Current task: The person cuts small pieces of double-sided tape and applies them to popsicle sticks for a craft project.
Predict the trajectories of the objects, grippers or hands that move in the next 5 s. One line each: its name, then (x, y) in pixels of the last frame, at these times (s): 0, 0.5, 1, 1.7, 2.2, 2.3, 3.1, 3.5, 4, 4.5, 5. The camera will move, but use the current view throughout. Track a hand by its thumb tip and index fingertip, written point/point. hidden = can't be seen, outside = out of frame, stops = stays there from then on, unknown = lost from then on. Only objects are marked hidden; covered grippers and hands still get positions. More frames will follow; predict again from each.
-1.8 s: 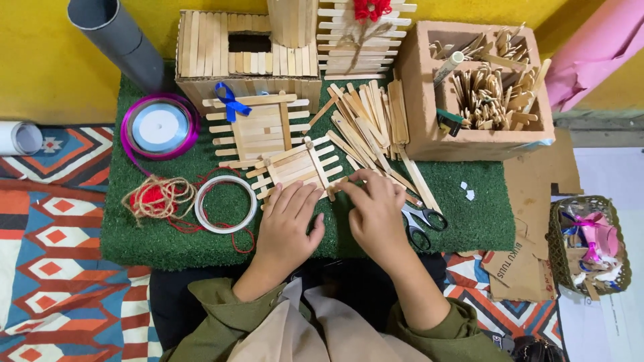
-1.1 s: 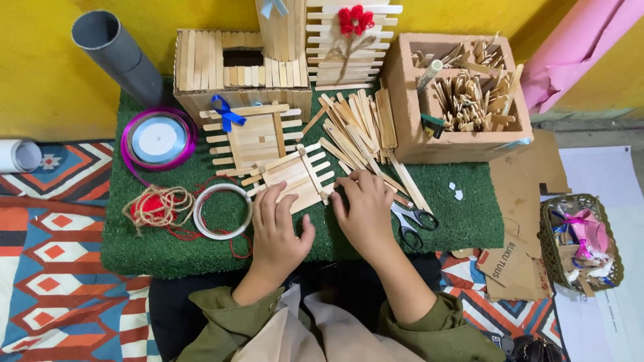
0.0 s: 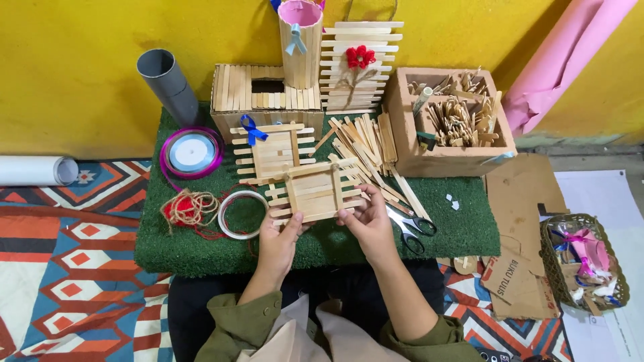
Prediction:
small square popsicle-stick frame without a bow: (314, 191) (314, 192) (332, 197) stops
white double-sided tape roll: (243, 214) (243, 214) (243, 214) (243, 214) (243, 214) (243, 214) (245, 211) (259, 215) (260, 214) (241, 231) (246, 239)
black-handled scissors: (404, 223) (404, 223) (404, 223) (409, 214) (408, 208) (415, 215) (415, 215) (415, 215) (415, 215) (408, 216) (435, 245)
left hand: (300, 215)/(292, 205) (297, 212)/(290, 203) (285, 225)/(268, 204) (267, 228)/(267, 207) (282, 232)/(276, 209) (296, 238)/(293, 214) (251, 233)/(248, 213) (274, 241)/(273, 224) (273, 242)/(275, 228) (238, 242)/(234, 228) (244, 239)/(240, 225)
right hand: (343, 211)/(355, 188) (345, 207)/(343, 196) (362, 197)/(358, 193) (412, 217)/(407, 210) (394, 217)/(394, 212) (385, 226)/(384, 220) (288, 234)/(281, 219) (288, 254)/(278, 233) (293, 264)/(280, 237) (423, 241)/(422, 220) (453, 267)/(444, 246)

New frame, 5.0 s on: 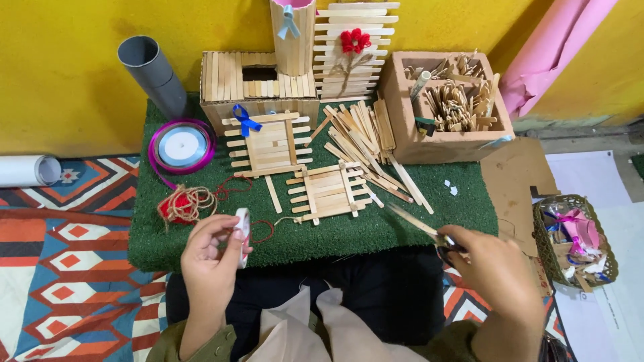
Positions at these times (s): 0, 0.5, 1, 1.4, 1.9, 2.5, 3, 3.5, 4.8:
white double-sided tape roll: (241, 237) (277, 235) (275, 234) (279, 237) (283, 232) (253, 221) (267, 223) (274, 230) (247, 212)
black-handled scissors: (435, 235) (313, 246) (314, 234) (318, 235) (329, 227) (408, 206) stops
small cut piece of white tape: hidden hidden hidden hidden (287, 239) (267, 225) (295, 227) (300, 224) (344, 227)
left hand: (240, 237)/(235, 223) (277, 237)/(277, 220) (279, 235)/(282, 216) (285, 237)/(288, 220) (284, 247)/(286, 235) (267, 235)/(268, 221) (288, 243)/(297, 226) (296, 246)/(300, 224) (284, 228)/(284, 222)
right hand: (452, 256)/(442, 236) (326, 291)/(329, 242) (335, 256)/(326, 232) (329, 260)/(326, 233) (344, 254)/(341, 220) (407, 240)/(424, 213) (329, 236)/(328, 219) (308, 230)/(307, 220) (349, 239)/(349, 230)

